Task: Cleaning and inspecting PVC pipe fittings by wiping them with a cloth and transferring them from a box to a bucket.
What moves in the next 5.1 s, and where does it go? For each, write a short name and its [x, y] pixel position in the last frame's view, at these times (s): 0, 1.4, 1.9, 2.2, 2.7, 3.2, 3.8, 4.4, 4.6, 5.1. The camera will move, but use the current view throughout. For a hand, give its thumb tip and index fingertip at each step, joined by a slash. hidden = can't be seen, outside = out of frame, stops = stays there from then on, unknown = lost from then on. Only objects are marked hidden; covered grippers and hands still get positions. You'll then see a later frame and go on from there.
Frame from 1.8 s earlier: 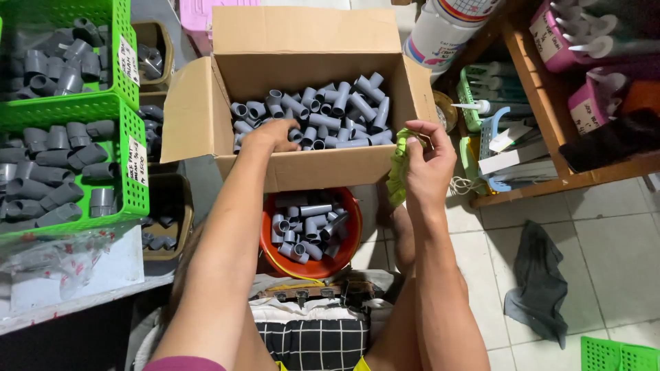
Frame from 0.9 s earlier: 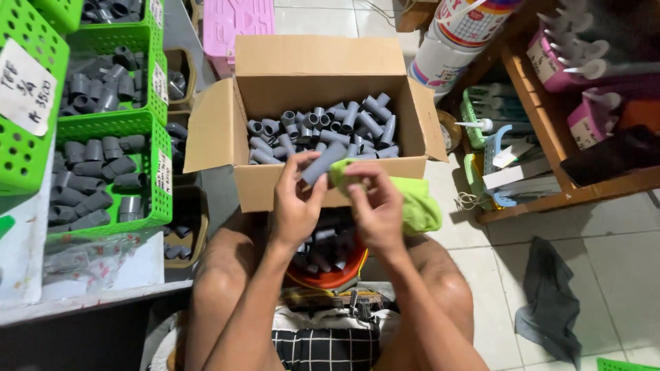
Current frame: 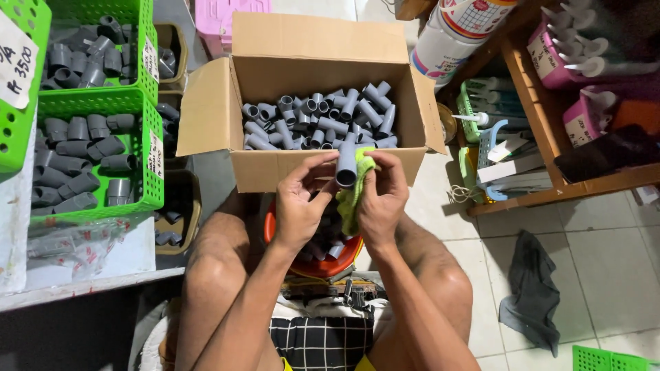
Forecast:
lime green cloth: [355, 191] [342, 194] [341, 199] [350, 207] [353, 211] [355, 192] [349, 205] [354, 197] [348, 203] [357, 173]
gray PVC tee fitting: [346, 165] [337, 166] [339, 171] [350, 181] [351, 191] [344, 175] [348, 177] [347, 173] [346, 174] [327, 158]
left hand: [347, 180]/[339, 151] [336, 175]/[335, 161] [336, 184]/[340, 173] [347, 195]/[350, 175] [341, 193]/[353, 183] [338, 183]/[343, 173] [343, 187]/[351, 161] [342, 195]/[343, 160] [340, 183]/[349, 154] [327, 171]/[328, 144]
right hand: [369, 162]/[368, 152] [346, 175]/[352, 172] [353, 173]/[356, 183] [364, 161]/[358, 183] [356, 158]/[348, 180] [362, 165]/[362, 178] [372, 160]/[365, 177] [367, 164]/[364, 176] [364, 166]/[362, 177] [387, 150]/[366, 142]

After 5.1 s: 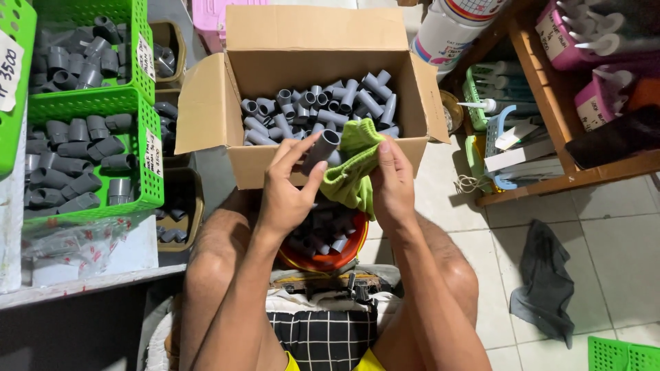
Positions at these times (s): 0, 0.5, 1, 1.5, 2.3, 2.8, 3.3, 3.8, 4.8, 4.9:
lime green cloth: [353, 165] [339, 160] [333, 175] [334, 193] [339, 189] [329, 189] [342, 185] [318, 194] [333, 166] [335, 169]
gray PVC tee fitting: [322, 150] [298, 144] [317, 164] [319, 174] [329, 182] [319, 179] [326, 170] [322, 163] [315, 148] [319, 145]
left hand: [322, 164]/[322, 137] [301, 154]/[291, 119] [327, 181]/[328, 147] [333, 174]/[336, 168] [330, 163]/[333, 181] [323, 156]/[332, 179] [335, 178]/[335, 155] [318, 166]/[323, 200] [314, 153]/[314, 138] [315, 155]/[312, 137]
right hand: [383, 141]/[362, 133] [352, 165]/[349, 131] [345, 165]/[338, 148] [354, 175]/[351, 177] [355, 158]/[353, 173] [345, 165]/[349, 178] [361, 145]/[350, 167] [325, 195]/[335, 172] [345, 155]/[358, 142] [350, 153]/[349, 145]

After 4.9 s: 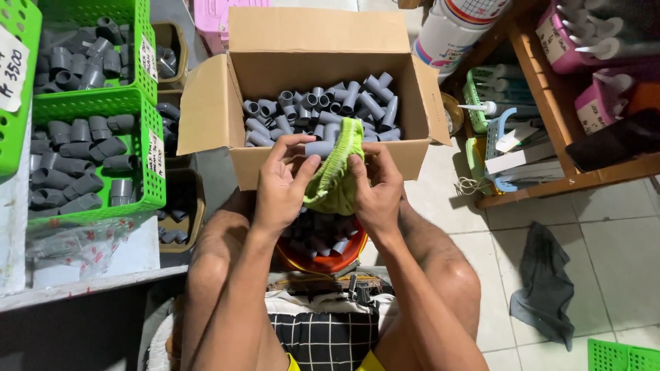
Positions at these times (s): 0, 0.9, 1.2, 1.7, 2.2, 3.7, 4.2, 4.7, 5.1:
lime green cloth: [338, 170] [339, 183] [331, 193] [344, 196] [346, 194] [351, 188] [347, 188] [353, 190] [353, 183]
gray PVC tee fitting: [323, 146] [326, 148] [314, 164] [330, 154] [326, 160] [330, 156] [322, 159] [332, 172] [302, 143]
left hand: [318, 157]/[316, 138] [316, 161]/[316, 141] [304, 148]/[310, 154] [323, 172]/[326, 163] [319, 169]/[314, 140] [324, 167]/[321, 150] [324, 168]/[320, 138] [324, 175]/[328, 155] [308, 154]/[294, 133]
right hand: [353, 154]/[352, 146] [342, 173]/[335, 160] [337, 190]/[333, 186] [340, 172]/[337, 171] [340, 173]/[339, 175] [349, 167]/[349, 168] [345, 173]/[343, 177] [352, 165]/[347, 165] [354, 163]/[350, 160]

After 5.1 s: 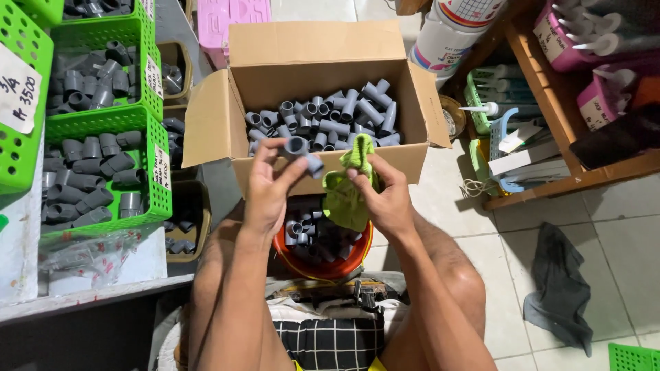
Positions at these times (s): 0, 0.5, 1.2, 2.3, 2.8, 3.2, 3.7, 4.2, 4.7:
lime green cloth: [349, 189] [329, 202] [342, 201] [343, 209] [323, 207] [341, 195] [334, 203] [337, 205] [344, 195]
gray PVC tee fitting: [299, 151] [307, 164] [292, 156] [316, 171] [295, 166] [310, 160] [307, 166] [309, 169] [319, 165]
left hand: [305, 162]/[291, 143] [322, 172]/[298, 159] [302, 154]/[281, 149] [330, 176]/[308, 163] [306, 168]/[284, 160] [320, 161]/[299, 153] [318, 168]/[297, 160] [322, 169]/[298, 163] [327, 173]/[308, 163]
right hand: [350, 169]/[345, 167] [326, 186]/[312, 171] [335, 174]/[351, 152] [342, 181]/[347, 175] [323, 189]/[318, 173] [342, 165]/[354, 152] [329, 184]/[337, 159] [335, 181]/[340, 162] [351, 174]/[347, 150]

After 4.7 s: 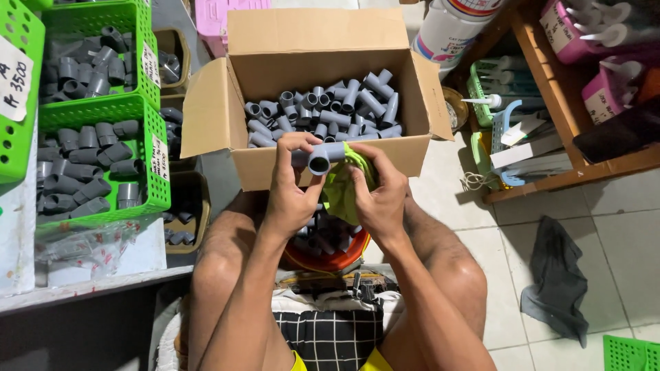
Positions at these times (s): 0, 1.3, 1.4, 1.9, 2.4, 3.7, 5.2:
lime green cloth: [345, 188] [361, 187] [360, 188] [350, 194] [363, 181] [335, 183] [343, 190]
gray PVC tee fitting: [321, 157] [338, 155] [336, 158] [320, 164] [277, 151] [295, 149] [313, 155]
left hand: [328, 165]/[310, 155] [334, 160]/[323, 132] [333, 163]/[319, 133] [326, 174]/[316, 134] [293, 159]/[273, 144] [306, 150]/[278, 145] [327, 160]/[303, 150]
right hand: [352, 166]/[349, 142] [371, 154]/[361, 144] [365, 158]/[359, 148] [349, 169]/[344, 158] [384, 150]/[378, 134] [331, 168]/[332, 149] [339, 164]/[349, 149]

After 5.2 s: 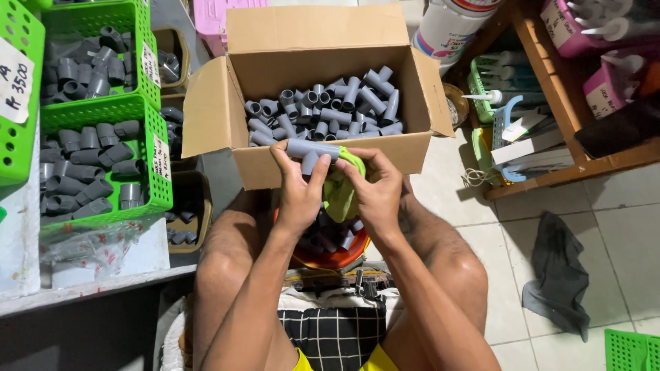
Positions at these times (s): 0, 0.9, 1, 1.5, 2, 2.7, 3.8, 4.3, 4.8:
lime green cloth: [342, 188] [331, 188] [334, 191] [340, 198] [353, 190] [374, 184] [347, 171] [338, 184] [345, 188]
gray PVC tee fitting: [311, 153] [307, 156] [310, 156] [314, 154] [331, 149] [280, 127] [328, 153] [323, 154] [331, 158]
left hand: [326, 157]/[302, 147] [322, 159]/[295, 147] [325, 161]/[298, 151] [324, 159]/[295, 144] [315, 151]/[322, 140] [266, 137]/[260, 153] [330, 159]/[316, 147] [334, 179]/[324, 139] [334, 174]/[336, 135]
right hand: [338, 161]/[347, 146] [324, 171]/[334, 155] [330, 169]/[335, 155] [339, 164]/[336, 149] [361, 153]/[356, 140] [407, 140]/[400, 121] [358, 151]/[354, 139] [351, 156]/[339, 153] [357, 158]/[348, 138]

